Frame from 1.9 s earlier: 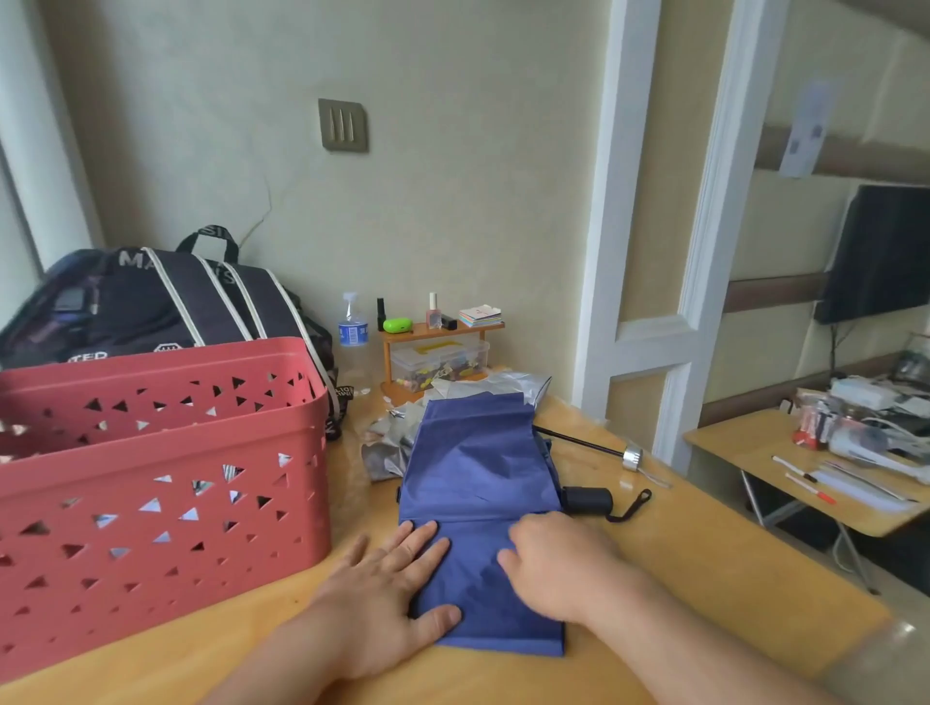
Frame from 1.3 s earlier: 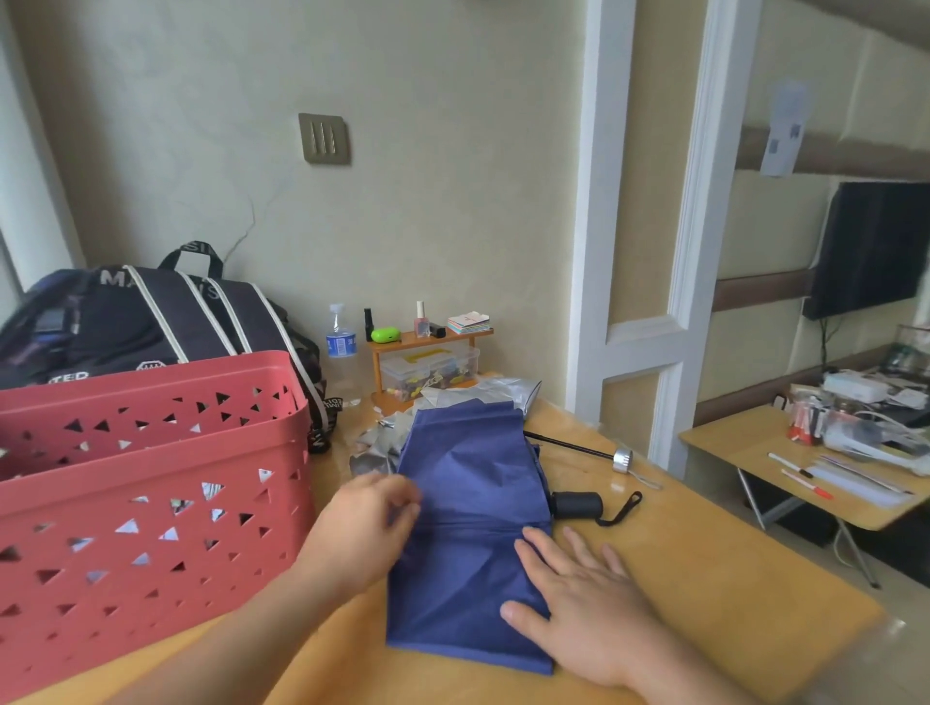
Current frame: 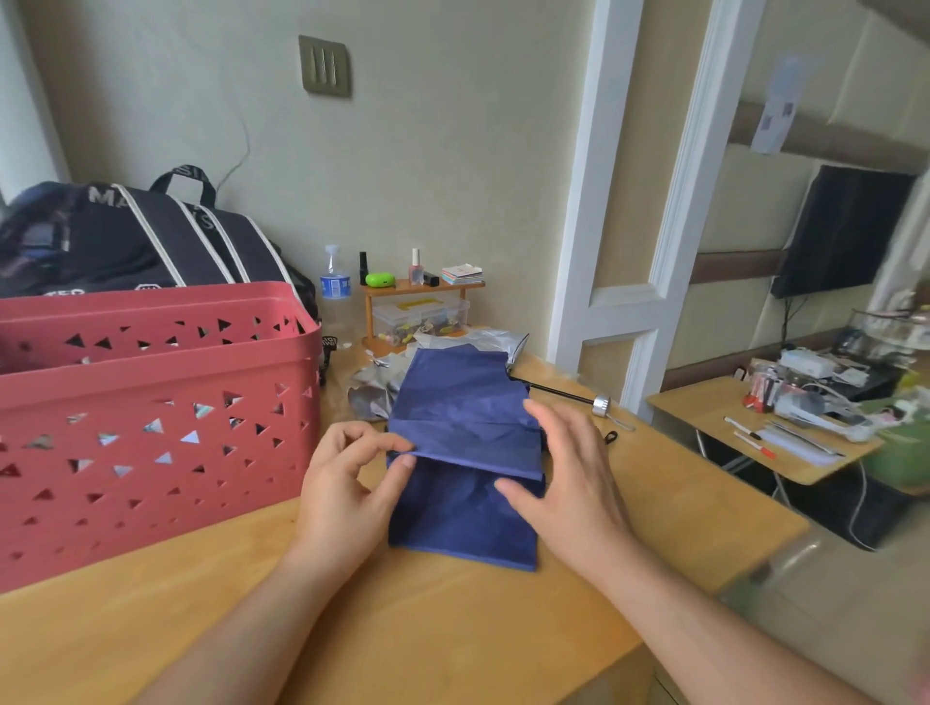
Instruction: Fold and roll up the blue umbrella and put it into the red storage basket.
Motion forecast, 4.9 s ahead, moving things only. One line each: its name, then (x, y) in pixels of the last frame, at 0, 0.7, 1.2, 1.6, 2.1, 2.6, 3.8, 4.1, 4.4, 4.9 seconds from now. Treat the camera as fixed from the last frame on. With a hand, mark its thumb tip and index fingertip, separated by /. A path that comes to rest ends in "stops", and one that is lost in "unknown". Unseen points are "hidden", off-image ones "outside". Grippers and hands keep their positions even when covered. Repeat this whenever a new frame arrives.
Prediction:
left hand: (406, 463)/(409, 448) (414, 536)/(427, 523) (408, 538)/(428, 533) (441, 465)/(467, 443) (452, 504)/(443, 455) (453, 503)/(442, 455) (412, 409)/(404, 376) (415, 426)/(410, 393) (415, 428)/(411, 408) (394, 531)/(399, 521)
right hand: (502, 487)/(520, 414) (519, 539)/(514, 543) (444, 500)/(453, 454) (441, 501)/(452, 452) (505, 510)/(518, 459) (499, 508)/(507, 458) (497, 504)/(503, 458) (523, 482)/(559, 465) (512, 420)/(507, 403) (523, 548)/(509, 547)

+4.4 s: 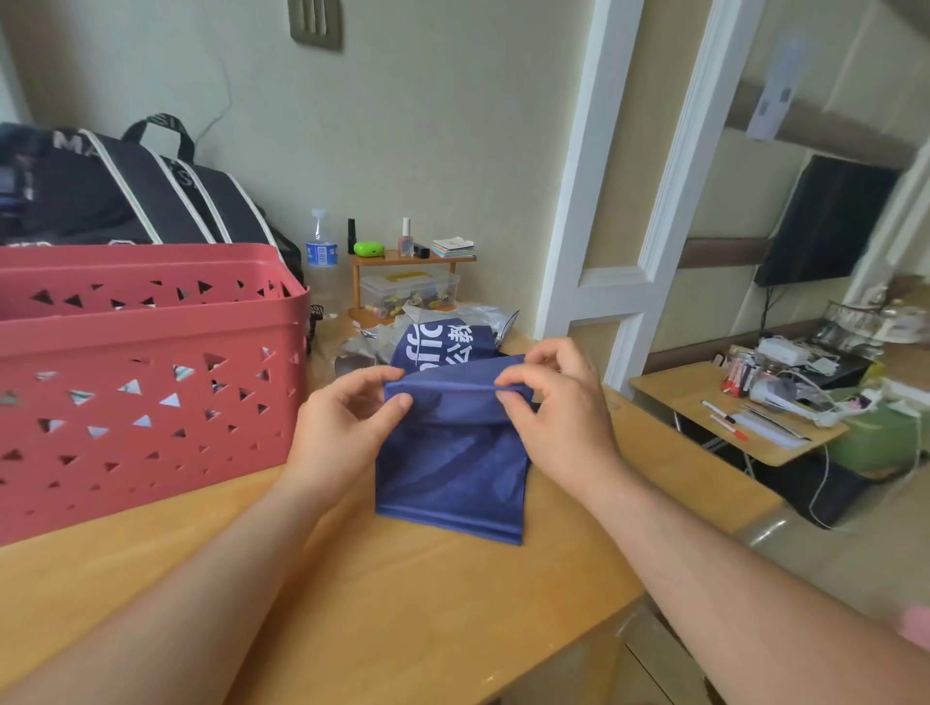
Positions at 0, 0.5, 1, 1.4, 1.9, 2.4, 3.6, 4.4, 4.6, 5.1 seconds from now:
left hand: (405, 398)/(401, 378) (382, 500)/(388, 490) (467, 488)/(459, 435) (471, 498)/(447, 430) (475, 509)/(436, 432) (489, 432)/(501, 394) (425, 424)/(419, 432) (413, 319)/(418, 308) (395, 357)/(403, 347) (396, 405)/(401, 375)
right hand: (503, 393)/(499, 375) (510, 518)/(496, 517) (517, 522)/(483, 527) (454, 461)/(480, 408) (470, 472)/(481, 428) (479, 472)/(498, 428) (464, 480)/(478, 432) (463, 480)/(476, 430) (479, 463)/(482, 457) (489, 409)/(492, 348)

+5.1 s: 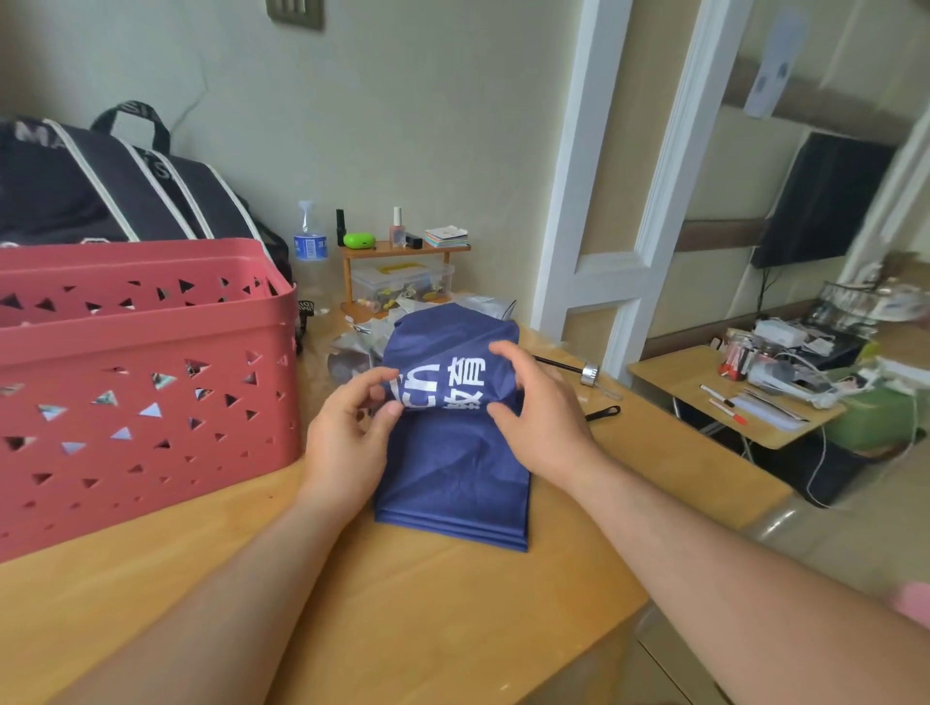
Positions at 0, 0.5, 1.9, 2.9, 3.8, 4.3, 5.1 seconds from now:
left hand: (393, 405)/(397, 375) (405, 385)/(401, 336) (407, 385)/(414, 356) (412, 430)/(428, 408) (422, 451)/(415, 446) (421, 470)/(428, 463) (400, 481)/(411, 479)
right hand: (490, 407)/(491, 343) (490, 345)/(506, 297) (517, 375)/(499, 347) (499, 452)/(509, 445) (530, 432)/(495, 400) (507, 408)/(510, 366) (535, 447)/(511, 438)

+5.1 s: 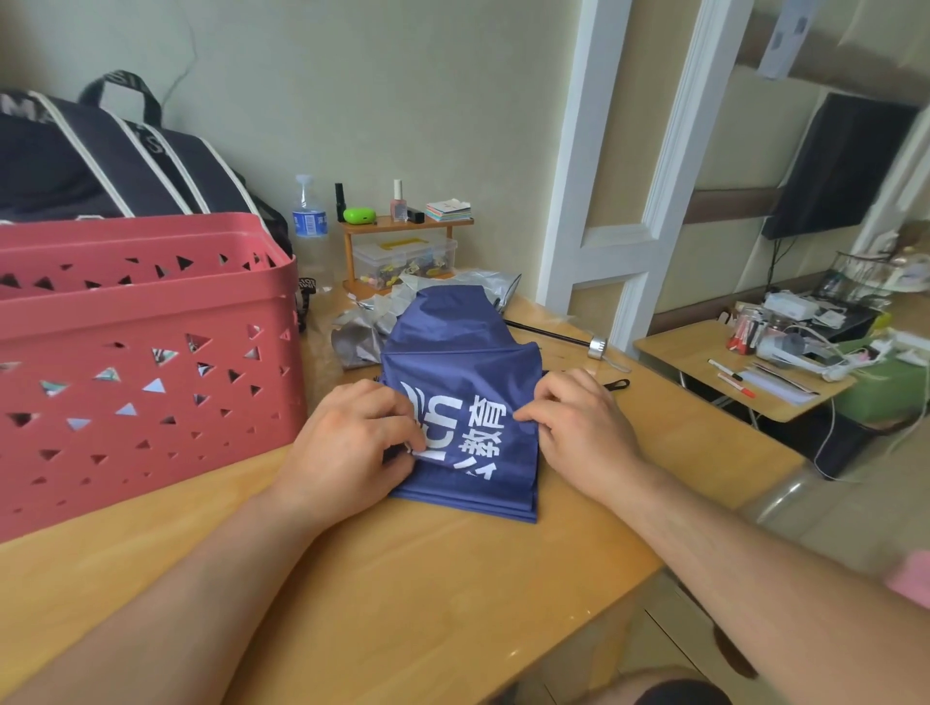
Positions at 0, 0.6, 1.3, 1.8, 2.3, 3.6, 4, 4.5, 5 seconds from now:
left hand: (407, 455)/(418, 452) (402, 440)/(418, 439) (398, 490)/(404, 483) (409, 481)/(404, 487) (435, 460)/(429, 404) (465, 329)/(432, 288) (421, 342)/(416, 309) (398, 317)/(394, 294) (401, 312)/(399, 297)
right hand: (542, 419)/(518, 411) (518, 477)/(509, 444) (518, 504)/(516, 509) (434, 445)/(446, 393) (462, 458)/(487, 398) (473, 471)/(498, 408) (475, 471)/(498, 406) (475, 475)/(496, 409) (486, 407)/(519, 368)

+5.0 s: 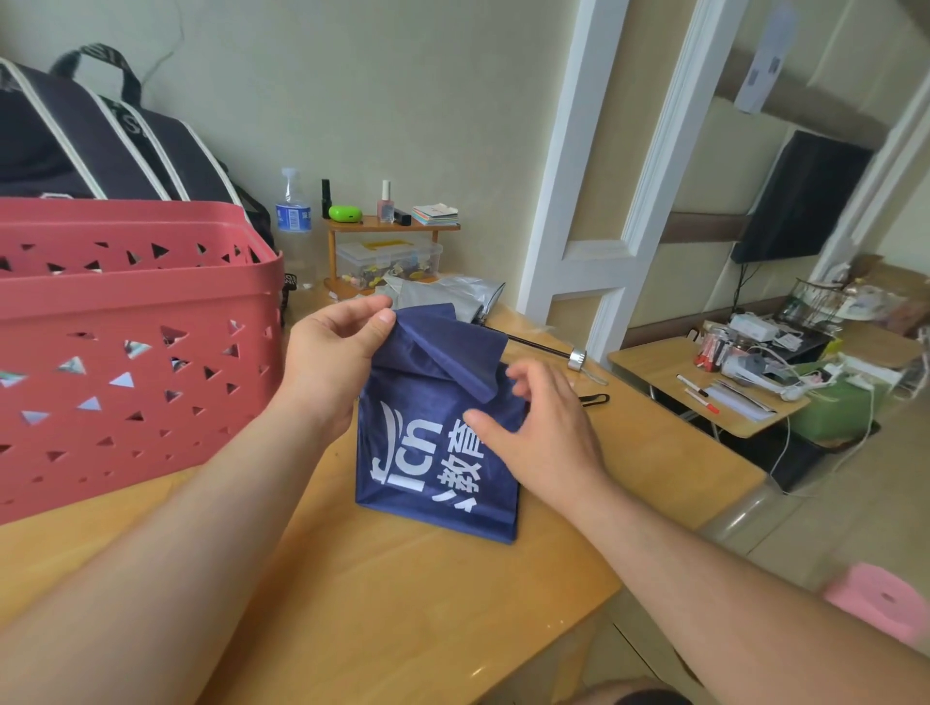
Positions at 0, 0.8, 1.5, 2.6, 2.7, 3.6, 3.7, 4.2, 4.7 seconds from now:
left hand: (389, 315)/(387, 300) (375, 416)/(380, 411) (474, 457)/(466, 399) (487, 504)/(468, 428) (489, 506)/(457, 415) (429, 484)/(413, 421) (429, 492)/(409, 425) (433, 495)/(412, 425) (439, 346)/(413, 299)
right hand: (470, 414)/(503, 377) (498, 457)/(496, 451) (521, 463)/(487, 454) (498, 398)/(471, 373) (469, 429)/(456, 396) (463, 464)/(481, 419) (464, 466)/(481, 421) (468, 476)/(480, 421) (469, 476)/(481, 422)

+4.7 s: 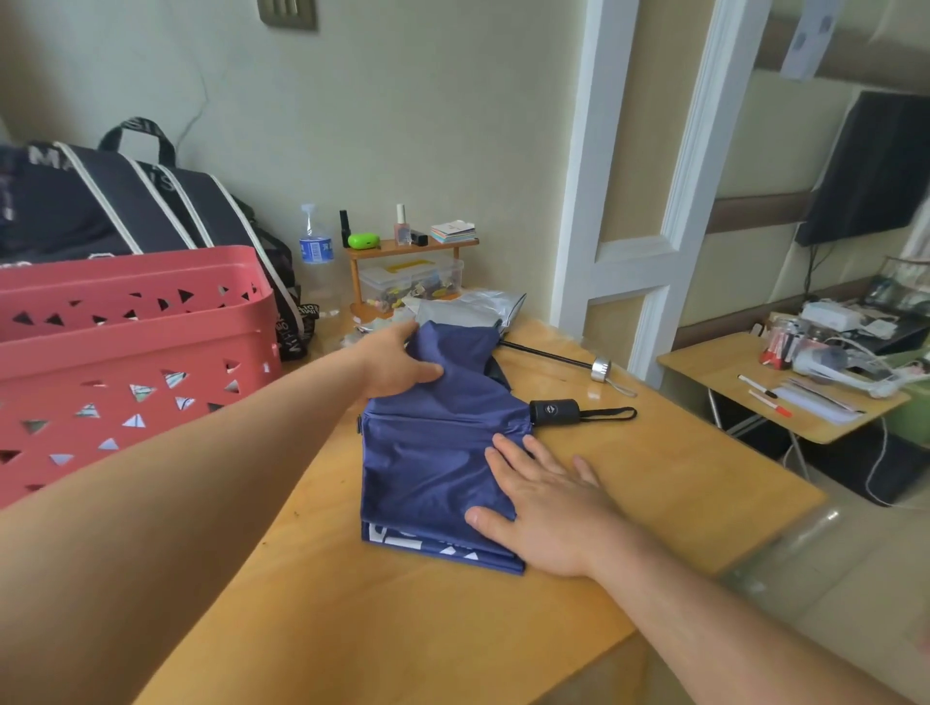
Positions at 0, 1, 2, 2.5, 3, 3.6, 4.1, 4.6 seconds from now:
left hand: (440, 368)/(417, 321) (409, 458)/(393, 456) (398, 436)/(390, 468) (378, 417)/(372, 435) (396, 449)/(386, 421) (408, 458)/(392, 481) (473, 474)/(468, 414) (477, 501)/(471, 433)
right hand: (469, 504)/(489, 444) (478, 497)/(494, 462) (494, 461)/(503, 463) (487, 460)/(512, 479) (496, 465)/(522, 467) (504, 526)/(492, 501) (515, 515)/(504, 488) (494, 478)/(497, 455)

